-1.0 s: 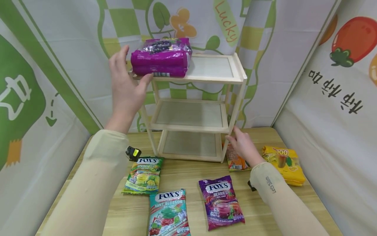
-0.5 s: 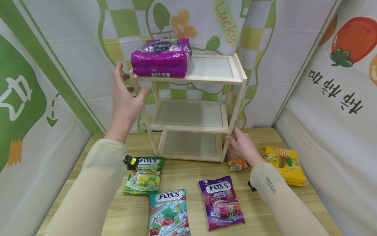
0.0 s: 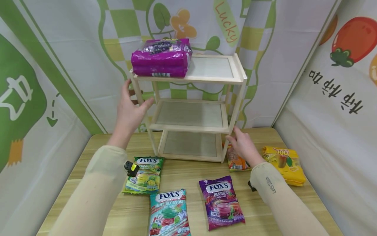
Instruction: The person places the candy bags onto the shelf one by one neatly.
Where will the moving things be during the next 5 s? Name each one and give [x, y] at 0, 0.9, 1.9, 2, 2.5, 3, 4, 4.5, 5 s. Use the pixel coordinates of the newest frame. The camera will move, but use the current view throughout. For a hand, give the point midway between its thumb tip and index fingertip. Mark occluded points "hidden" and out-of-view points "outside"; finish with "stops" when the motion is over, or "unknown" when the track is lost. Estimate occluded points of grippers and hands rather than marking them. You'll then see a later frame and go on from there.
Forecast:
yellow mango candy bag: [284, 165] [284, 165] [284, 165] [284, 165] [284, 165] [284, 165] [276, 165] [272, 168] [273, 168]
left hand: [139, 89] [142, 104] [142, 107] stops
right hand: [221, 132] [221, 132] [226, 134] [231, 135] [248, 142] [266, 148] [270, 156] [268, 159] [274, 159]

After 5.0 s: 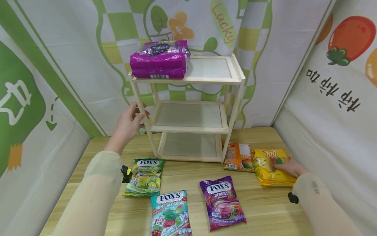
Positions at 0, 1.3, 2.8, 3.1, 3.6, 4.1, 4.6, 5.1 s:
yellow mango candy bag: [273, 167] [274, 168] [272, 164] [271, 162] [272, 156] [273, 152] [275, 145] [275, 139]
right hand: [274, 159] [275, 167] [272, 159] [271, 156] [271, 150] [274, 145] [277, 138] [275, 133]

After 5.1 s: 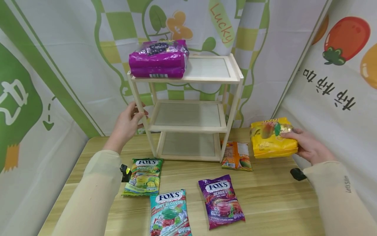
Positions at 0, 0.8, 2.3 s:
yellow mango candy bag: [273, 138] [275, 127] [277, 120]
right hand: [272, 132] [278, 121] [279, 114]

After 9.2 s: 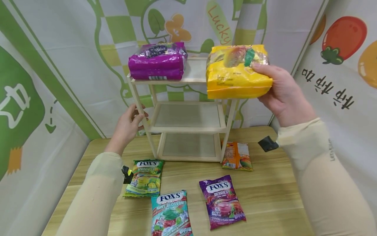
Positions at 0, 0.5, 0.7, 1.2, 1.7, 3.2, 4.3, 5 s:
yellow mango candy bag: [239, 72] [232, 73] [229, 73] [224, 72] [224, 72] [221, 72] [219, 73] [218, 73]
right hand: [244, 65] [238, 66] [236, 66] [236, 64] [241, 64] [230, 73] [216, 78] [213, 80]

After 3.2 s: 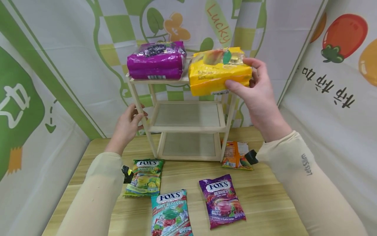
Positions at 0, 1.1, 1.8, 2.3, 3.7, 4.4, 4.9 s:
yellow mango candy bag: [220, 71] [217, 72] [216, 72] [214, 71] [211, 67] [211, 65] [210, 64]
right hand: [228, 72] [214, 77] [211, 79] [209, 77] [208, 70] [209, 66] [208, 63]

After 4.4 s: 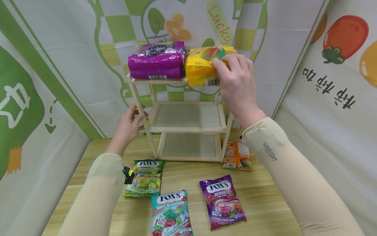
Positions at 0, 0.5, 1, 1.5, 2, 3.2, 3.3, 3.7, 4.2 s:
right hand: [210, 66] [210, 64] [209, 63] [209, 62] [209, 62] [208, 62] [208, 62] [210, 62] [222, 64]

